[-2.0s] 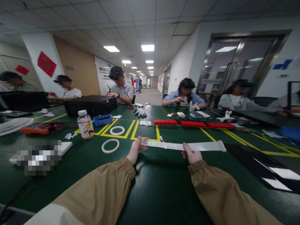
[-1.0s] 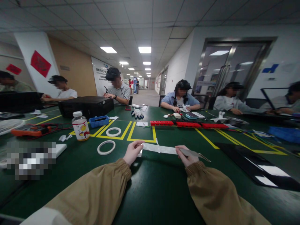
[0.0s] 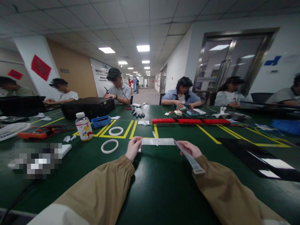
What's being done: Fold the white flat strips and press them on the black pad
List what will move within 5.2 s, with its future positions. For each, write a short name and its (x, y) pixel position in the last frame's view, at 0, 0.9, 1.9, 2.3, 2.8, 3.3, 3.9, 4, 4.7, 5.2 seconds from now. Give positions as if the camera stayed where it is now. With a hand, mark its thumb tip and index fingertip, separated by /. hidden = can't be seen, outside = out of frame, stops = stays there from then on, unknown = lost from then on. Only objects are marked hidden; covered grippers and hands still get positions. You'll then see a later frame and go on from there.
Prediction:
white flat ribbon cable: (170, 142) (170, 152) (168, 154) (167, 155) (167, 159) (167, 156) (168, 158) (168, 158) (167, 155) (167, 160)
black pad with white labels: (258, 157) (258, 157) (258, 157) (258, 157) (258, 157) (258, 157) (250, 156) (249, 156) (190, 147) (164, 150)
left hand: (143, 140)/(143, 139) (151, 150)/(153, 149) (153, 150)/(153, 152) (153, 150)/(153, 152) (152, 152)/(152, 154) (152, 151)/(152, 152) (153, 151)/(153, 153) (152, 151)/(153, 151) (146, 149)/(151, 142) (147, 151)/(151, 139)
right hand: (182, 143)/(175, 143) (172, 153)/(175, 157) (170, 155)/(174, 160) (169, 157)/(173, 161) (171, 156)/(173, 160) (213, 146)/(221, 146) (225, 149)/(229, 152) (226, 150)/(226, 152) (179, 146)/(175, 142) (173, 162)/(161, 158)

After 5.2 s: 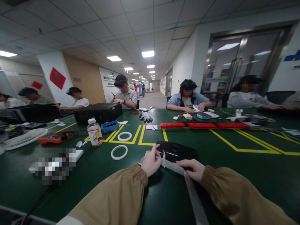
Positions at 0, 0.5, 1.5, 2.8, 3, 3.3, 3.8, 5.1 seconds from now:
white flat ribbon cable: (180, 169) (179, 168) (179, 166) (181, 166) (180, 166) (180, 166) (180, 165) (184, 162)
left hand: (158, 159)/(161, 146) (159, 156)/(160, 146) (161, 156)/(165, 153) (158, 161)/(165, 160) (158, 161)/(165, 160) (158, 162)/(165, 160) (157, 162)/(164, 164) (161, 167)/(168, 169)
right hand: (187, 172)/(173, 167) (180, 164)/(179, 171) (180, 165)/(174, 161) (180, 165)/(174, 161) (180, 165)/(174, 161) (181, 165)/(174, 161) (178, 170)/(174, 157) (178, 171)/(177, 154)

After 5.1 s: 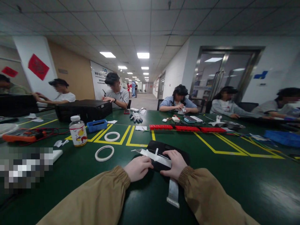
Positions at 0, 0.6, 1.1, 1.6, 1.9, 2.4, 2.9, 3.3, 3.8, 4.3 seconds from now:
white flat ribbon cable: (168, 163) (210, 151) (225, 155) (226, 156) (227, 156) (225, 154) (229, 160) stops
black pad with white labels: (166, 159) (218, 154) (240, 163) (241, 163) (242, 163) (238, 161) (231, 164) stops
left hand: (146, 167)/(153, 170) (147, 167)/(153, 166) (147, 166)/(153, 166) (147, 166)/(153, 166) (147, 166)/(153, 166) (147, 167)/(153, 165) (147, 166)/(151, 162) stops
right hand: (163, 171)/(163, 154) (201, 150)/(214, 149) (218, 154)/(234, 159) unknown

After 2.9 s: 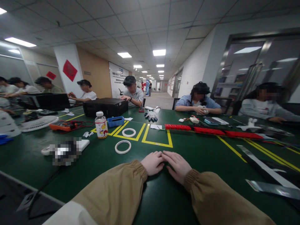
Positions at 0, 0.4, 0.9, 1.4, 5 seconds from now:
white flat ribbon cable: (274, 176) (274, 176) (274, 176) (274, 176) (204, 145)
left hand: (163, 165)/(167, 161) (164, 165)/(168, 162) (164, 165)/(168, 162) (164, 165)/(168, 162) (166, 155)/(167, 154)
right hand: (171, 165)/(163, 155) (171, 170)/(165, 159) (172, 170)/(166, 161) (171, 170)/(166, 160) (209, 145)/(206, 150)

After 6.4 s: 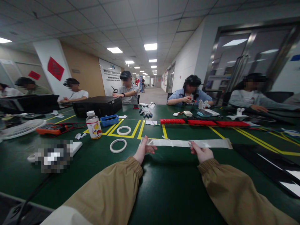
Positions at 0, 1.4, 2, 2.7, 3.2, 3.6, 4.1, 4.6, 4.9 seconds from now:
white flat ribbon cable: (187, 144) (178, 145) (179, 145) (174, 154) (174, 156) (173, 157) (173, 157) (172, 157) (172, 153)
left hand: (146, 135)/(156, 143) (151, 139)/(149, 145) (149, 141)/(149, 146) (159, 150)/(157, 152) (159, 152)/(159, 151) (157, 151)/(158, 151) (159, 157)/(160, 149) (159, 155)/(159, 148) (158, 152)/(158, 147)
right hand: (190, 142)/(191, 147) (184, 146)/(182, 144) (184, 147)/(180, 145) (177, 155)/(176, 156) (176, 157)/(176, 159) (176, 158)/(175, 160) (176, 158)/(175, 160) (188, 151)/(186, 150) (220, 150)/(226, 147)

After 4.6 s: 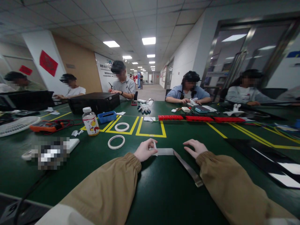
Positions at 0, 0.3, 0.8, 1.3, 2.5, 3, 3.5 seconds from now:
white flat ribbon cable: (171, 152) (170, 149) (170, 149) (170, 149) (174, 160) stops
black pad with white labels: (265, 160) (265, 160) (263, 158) hidden (162, 155) stops
left hand: (157, 151)/(158, 143) (157, 148)/(157, 143) (157, 145)/(157, 139) (157, 144)/(156, 136) (158, 150)/(159, 142) (155, 156)/(156, 145) (156, 156)/(160, 141)
right hand: (186, 146)/(184, 145) (217, 144)/(222, 142) (232, 147)/(235, 148) unknown

